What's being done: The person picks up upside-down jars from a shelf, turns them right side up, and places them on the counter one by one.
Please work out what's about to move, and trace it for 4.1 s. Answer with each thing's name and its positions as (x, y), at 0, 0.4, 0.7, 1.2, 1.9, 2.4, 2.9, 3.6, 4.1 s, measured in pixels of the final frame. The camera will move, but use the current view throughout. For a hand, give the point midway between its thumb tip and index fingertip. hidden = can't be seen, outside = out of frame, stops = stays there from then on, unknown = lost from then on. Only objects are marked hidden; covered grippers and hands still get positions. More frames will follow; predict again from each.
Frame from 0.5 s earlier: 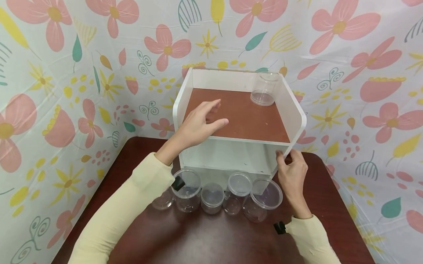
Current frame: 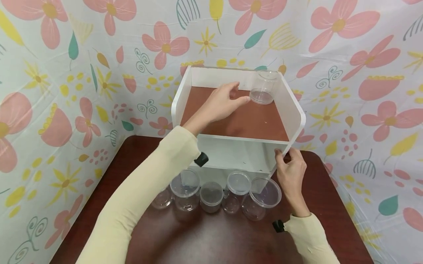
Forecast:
clear plastic jar with lid: (264, 87) (264, 87) (264, 87) (265, 86) (266, 87) (259, 87) (251, 86) (245, 90) (238, 94)
left hand: (251, 89) (262, 79) (264, 75) (274, 80) (272, 78) (268, 75) (258, 73) (252, 76) (245, 80)

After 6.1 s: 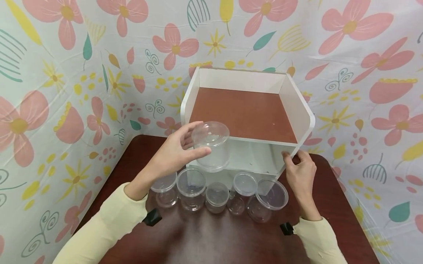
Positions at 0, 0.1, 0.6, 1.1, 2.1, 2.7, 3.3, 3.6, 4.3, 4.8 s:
clear plastic jar with lid: (211, 146) (210, 147) (216, 162) (218, 168) (228, 171) (234, 170) (237, 171) (238, 171) (246, 174) (255, 175)
left hand: (214, 135) (213, 138) (217, 152) (218, 158) (225, 160) (229, 160) (231, 161) (232, 162) (222, 161) (204, 155)
right hand: (293, 153) (294, 153) (294, 152) (294, 152) (294, 168) (266, 177) (250, 181) (250, 180) (260, 180) (272, 180)

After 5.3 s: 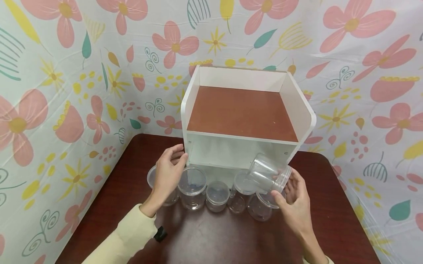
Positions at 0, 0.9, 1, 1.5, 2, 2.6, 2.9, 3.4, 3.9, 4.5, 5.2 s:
clear plastic jar with lid: (269, 175) (303, 176) (307, 177) (327, 176) (323, 181) (312, 188) (306, 193) (298, 198) (293, 203) (289, 206) (288, 206)
right hand: (287, 180) (323, 179) (328, 179) (348, 175) (341, 177) (324, 185) (315, 189) (309, 194) (305, 199) (299, 202) (298, 203)

